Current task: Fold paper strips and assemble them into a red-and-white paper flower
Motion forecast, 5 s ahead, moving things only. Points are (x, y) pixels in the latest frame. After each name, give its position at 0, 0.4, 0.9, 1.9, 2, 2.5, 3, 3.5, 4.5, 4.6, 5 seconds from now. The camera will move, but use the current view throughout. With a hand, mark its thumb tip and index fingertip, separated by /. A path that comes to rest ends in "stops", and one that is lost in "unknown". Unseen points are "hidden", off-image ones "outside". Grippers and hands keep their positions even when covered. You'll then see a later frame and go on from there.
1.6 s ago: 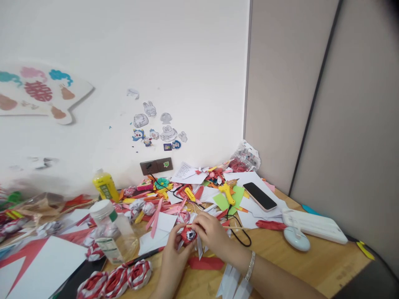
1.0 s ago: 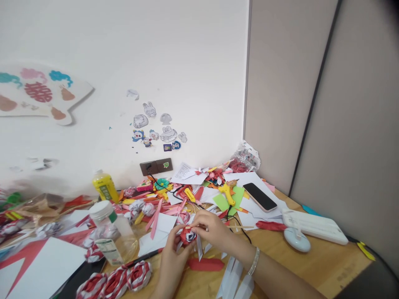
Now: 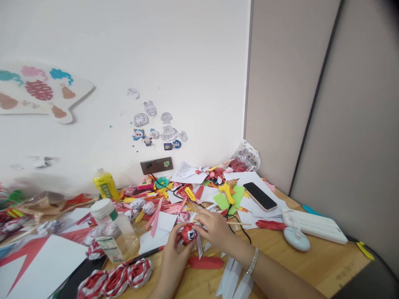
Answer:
right hand: (192, 226)/(194, 224) (192, 226)/(194, 228) (192, 224)/(195, 227) (192, 224)/(195, 226) (193, 225)/(194, 227) (194, 224)/(197, 226) (194, 224)/(197, 226) (197, 220)/(194, 222) (197, 218)/(191, 219) (193, 223)/(189, 225) (192, 227)/(191, 229)

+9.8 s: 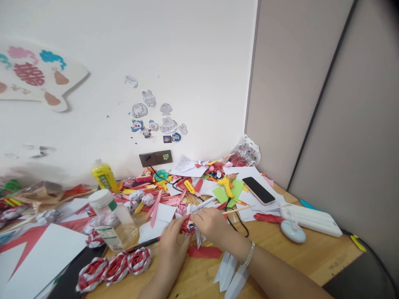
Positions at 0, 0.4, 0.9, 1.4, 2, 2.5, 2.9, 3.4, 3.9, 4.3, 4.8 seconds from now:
red-and-white paper flower: (188, 225) (187, 224) (188, 218) (182, 218) (188, 222) (188, 223) (188, 223) stops
left hand: (189, 231)/(188, 216) (189, 228)/(187, 214) (190, 226)/(186, 209) (189, 224)/(183, 209) (188, 228)/(188, 213) stops
right hand: (194, 219)/(194, 221) (195, 221)/(190, 217) (199, 212)/(193, 209) (194, 216)/(188, 212) (190, 219)/(190, 219) (193, 219)/(192, 219) (195, 219)/(197, 222) (194, 219)/(195, 221) (197, 221)/(193, 221) (195, 218)/(194, 217) (194, 218)/(196, 219)

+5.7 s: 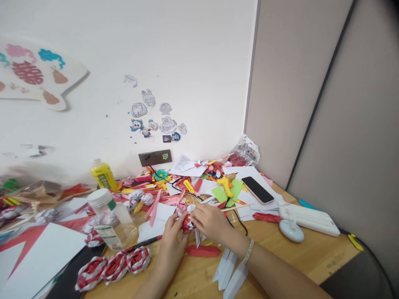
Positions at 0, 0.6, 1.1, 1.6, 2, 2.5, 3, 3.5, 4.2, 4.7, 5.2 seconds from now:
red-and-white paper flower: (189, 223) (190, 224) (190, 224) (189, 224) (189, 224) (190, 223) (190, 223) (189, 222) (187, 214) (181, 217) (186, 220)
thin wooden stick: (224, 210) (226, 212) (227, 212) (226, 210) (225, 210) (227, 213) (228, 212) (227, 213) (229, 219) (227, 222) (225, 220)
left hand: (187, 228)/(187, 212) (187, 229)/(189, 214) (187, 229)/(189, 214) (186, 229)/(189, 214) (186, 230)/(188, 214) (186, 229)/(189, 214) (187, 229)/(188, 214) (187, 229)/(187, 213) (185, 221)/(173, 208) (187, 222)/(178, 208) (188, 226)/(185, 210)
right hand: (191, 217)/(194, 220) (192, 218)/(194, 218) (193, 218)/(195, 215) (194, 218)/(195, 219) (194, 219)/(195, 221) (193, 217)/(195, 217) (193, 216)/(195, 218) (194, 215)/(193, 212) (199, 203)/(198, 205) (196, 209)/(195, 211) (194, 212)/(190, 212)

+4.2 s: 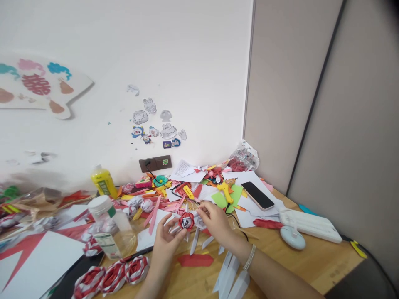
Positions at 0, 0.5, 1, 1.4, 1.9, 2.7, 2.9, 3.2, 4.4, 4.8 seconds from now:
red-and-white paper flower: (186, 221) (181, 224) (186, 227) stops
thin wooden stick: (229, 226) (228, 229) (225, 226) (224, 220) (226, 227) (228, 225) (228, 224) (228, 220) (226, 220) (226, 223)
left hand: (185, 228)/(172, 215) (187, 229)/(178, 215) (188, 233)/(185, 217) (188, 234)/(186, 217) (189, 235)/(187, 219) (189, 236)/(188, 220) (189, 236)/(188, 219) (186, 236)/(187, 220) stops
right hand: (199, 210)/(197, 211) (195, 215)/(195, 217) (194, 219)/(190, 219) (192, 223)/(188, 223) (193, 222)/(188, 223) (193, 223)/(194, 226) (193, 223)/(194, 225) (192, 223)/(194, 221) (193, 223)/(194, 226) (193, 222)/(192, 224)

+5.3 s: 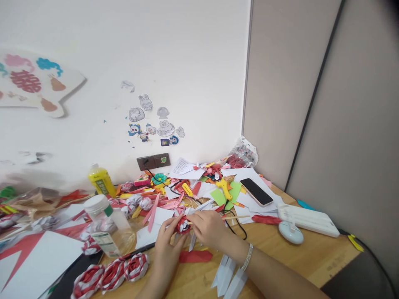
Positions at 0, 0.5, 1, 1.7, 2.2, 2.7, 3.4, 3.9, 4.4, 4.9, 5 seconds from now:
red-and-white paper flower: (183, 225) (185, 226) (187, 225) (188, 227) stops
right hand: (193, 223)/(188, 220) (196, 211)/(193, 213) (194, 214)/(189, 211) (191, 222)/(195, 226) (196, 222)/(196, 225) (197, 223)/(196, 225) (198, 222)/(198, 224) (194, 222)/(198, 223) stops

